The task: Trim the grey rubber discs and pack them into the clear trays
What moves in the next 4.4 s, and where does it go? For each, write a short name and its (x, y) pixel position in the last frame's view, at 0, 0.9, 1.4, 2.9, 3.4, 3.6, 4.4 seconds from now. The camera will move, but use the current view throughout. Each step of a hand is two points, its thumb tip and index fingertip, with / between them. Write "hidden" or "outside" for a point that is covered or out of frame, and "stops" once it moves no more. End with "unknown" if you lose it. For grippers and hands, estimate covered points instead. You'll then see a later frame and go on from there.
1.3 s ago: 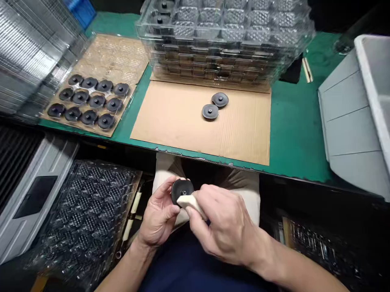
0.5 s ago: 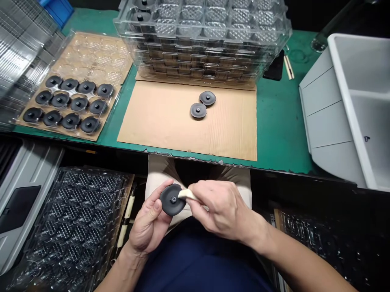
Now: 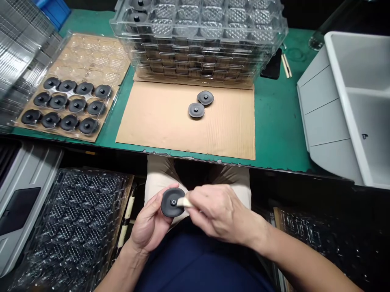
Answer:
dark grey rubber disc: (173, 203) (178, 213) (173, 196) (166, 190) (177, 208) (178, 198) (186, 192)
cream wedge-shaped sponge: (185, 202) (183, 201) (184, 201) (181, 198) (174, 196) (209, 140) (228, 127)
left hand: (164, 191)/(173, 185) (173, 195)/(182, 203) (165, 197)/(166, 180) (164, 202)/(153, 176) (171, 208)/(174, 180) (173, 200)/(180, 180) (190, 180)/(192, 175)
right hand: (190, 206)/(198, 213) (186, 208)/(192, 207) (189, 200)/(197, 210) (184, 201)/(196, 211) (182, 195)/(181, 193) (210, 146)/(209, 149) (229, 129)/(237, 140)

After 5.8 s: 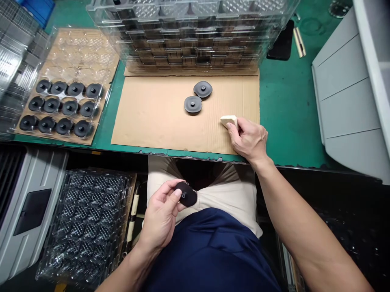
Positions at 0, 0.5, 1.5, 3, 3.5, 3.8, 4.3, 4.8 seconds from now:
dark grey rubber disc: (185, 195) (183, 201) (124, 141) (97, 75) stops
dark grey rubber disc: (193, 104) (193, 104) (193, 104) (192, 106) (197, 115) (202, 154) (198, 186) (194, 194)
cream wedge-shaped sponge: (229, 121) (228, 121) (224, 127) (223, 122) (223, 122) (214, 152) (203, 167) (199, 175)
left hand: (184, 187)/(184, 182) (172, 212)/(178, 218) (106, 144)/(108, 135) (194, 117)/(190, 95) (201, 125)/(200, 99) (201, 164)/(201, 139) (193, 205)/(188, 167) (197, 215)/(180, 169)
right hand: (229, 125)/(238, 135) (229, 125)/(239, 135) (222, 133)/(228, 136) (224, 122)/(225, 129) (227, 125)/(226, 131) (217, 153)/(211, 158) (203, 169)/(196, 175) (203, 180)/(200, 184)

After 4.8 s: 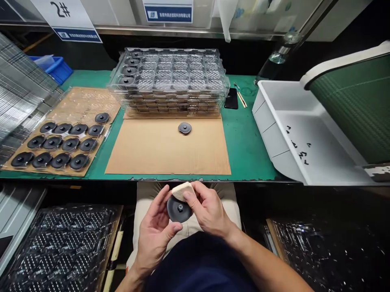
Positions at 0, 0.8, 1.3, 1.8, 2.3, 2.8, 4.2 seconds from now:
dark grey rubber disc: (180, 208) (164, 212) (167, 220) (168, 223) (168, 228) (167, 224) (170, 222)
cream wedge-shaped sponge: (183, 191) (180, 215) (179, 226) (181, 217) (182, 214) (182, 217) (181, 214)
left hand: (181, 223)/(169, 188) (163, 220)/(160, 192) (157, 221)/(166, 198) (157, 213)/(168, 204) (159, 212)/(172, 208) (157, 209)/(172, 206) (161, 205)/(176, 205)
right hand: (185, 194)/(184, 199) (184, 217)/(191, 224) (185, 225)/(196, 232) (187, 222)/(195, 232) (186, 223)/(196, 232) (185, 222)/(194, 231) (186, 216)/(190, 221)

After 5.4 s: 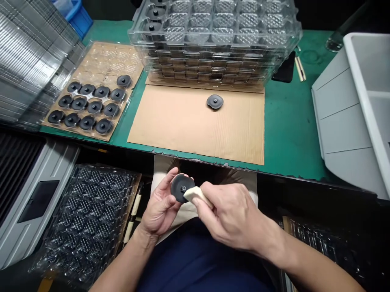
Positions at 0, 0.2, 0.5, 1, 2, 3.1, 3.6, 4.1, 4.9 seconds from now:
dark grey rubber disc: (182, 188) (179, 188) (177, 189) (181, 188) (185, 210) (182, 199) (180, 188) (179, 191) (203, 213)
cream wedge-shaped sponge: (195, 194) (185, 200) (189, 205) (193, 197) (181, 202) (196, 172) (201, 193) (194, 196) (240, 134)
left hand: (176, 195)/(176, 170) (176, 203)/(168, 173) (173, 199)/(166, 173) (174, 192)/(175, 172) (180, 188)/(194, 190) (170, 204)/(176, 171) (179, 203)/(169, 170) (183, 208)/(167, 177) (179, 231)/(186, 184)
right hand: (197, 196)/(207, 207) (193, 207)/(202, 217) (197, 208)/(206, 218) (200, 198)/(210, 206) (190, 206)/(195, 201) (204, 177)/(200, 172) (203, 196)/(218, 209) (196, 193)/(207, 208) (239, 135)/(243, 145)

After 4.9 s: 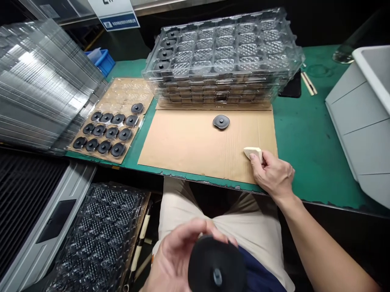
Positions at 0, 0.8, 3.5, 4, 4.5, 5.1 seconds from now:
dark grey rubber disc: (217, 268) (207, 217) hidden hidden hidden hidden
dark grey rubber disc: (221, 122) (221, 122) (221, 122) (221, 122) (208, 140) (212, 223)
left hand: outside/(197, 225) (202, 216)/(200, 195) unknown
right hand: (252, 155)/(258, 165) (216, 214)/(217, 235) outside (243, 113)/(248, 115) (205, 132)/(210, 134) (219, 224)/(213, 208)

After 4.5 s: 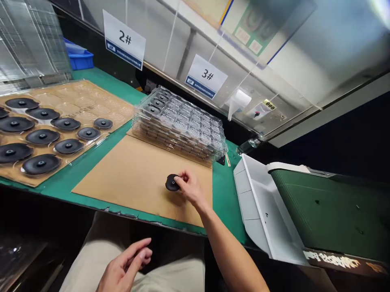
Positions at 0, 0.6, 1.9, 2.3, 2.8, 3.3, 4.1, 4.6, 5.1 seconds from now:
dark grey rubber disc: (173, 182) (163, 275) (159, 280) (156, 280) (152, 287) (152, 290) outside outside outside
cream wedge-shaped sponge: (198, 196) (198, 196) outside (170, 274) outside outside (169, 278) (170, 279) outside
left hand: (145, 249)/(151, 240) outside/(165, 247) outside/(159, 254) outside/(156, 254) (148, 272)/(156, 257) (150, 268)/(159, 262) (152, 271)/(166, 265) (152, 274)/(165, 275) (157, 272)/outside
right hand: (174, 176)/(176, 178) (174, 271)/(165, 256) outside (175, 285)/outside outside outside (172, 285)/(170, 283) (173, 287)/(170, 289) outside

